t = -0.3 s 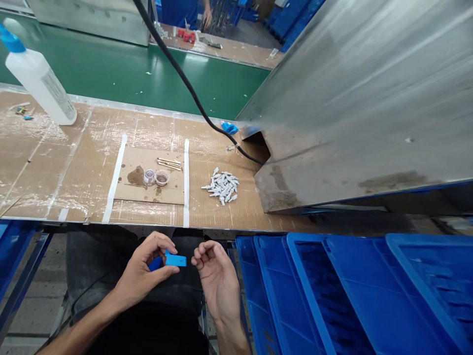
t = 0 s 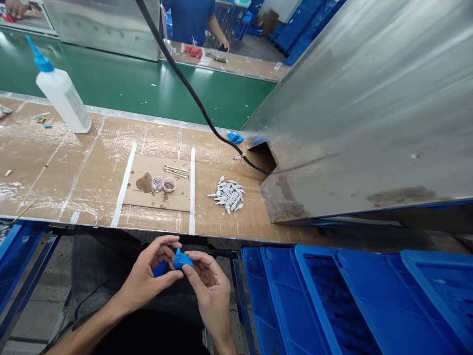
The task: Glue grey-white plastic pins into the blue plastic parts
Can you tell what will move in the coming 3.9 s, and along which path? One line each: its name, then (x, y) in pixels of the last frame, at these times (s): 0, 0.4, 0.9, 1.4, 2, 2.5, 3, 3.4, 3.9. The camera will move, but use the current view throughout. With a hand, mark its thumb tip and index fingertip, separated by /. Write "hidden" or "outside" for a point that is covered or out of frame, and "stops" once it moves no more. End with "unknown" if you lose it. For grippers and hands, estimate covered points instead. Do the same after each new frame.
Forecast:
light blue plastic part: (183, 259) (162, 250) (156, 253) (155, 259) (148, 254) (142, 250) (140, 247) (137, 240) (151, 241)
grey-white plastic pin: hidden hidden (219, 176) (171, 182) (152, 182) (151, 182) (148, 185) (169, 204) (166, 240)
left hand: (182, 268)/(181, 245) (164, 246)/(170, 234) (159, 255)/(162, 242) (152, 257)/(158, 254) (149, 254)/(155, 256) (139, 242)/(153, 243) (139, 247)/(147, 242) (135, 239)/(144, 235) (151, 241)/(158, 237)
right hand: (184, 266)/(184, 258) (228, 193)/(226, 188) (216, 179)/(219, 173) (174, 180)/(176, 174) (154, 177)/(152, 175) (153, 178)/(151, 175) (152, 179)/(150, 177) (175, 204)/(176, 199) (174, 241)/(172, 236)

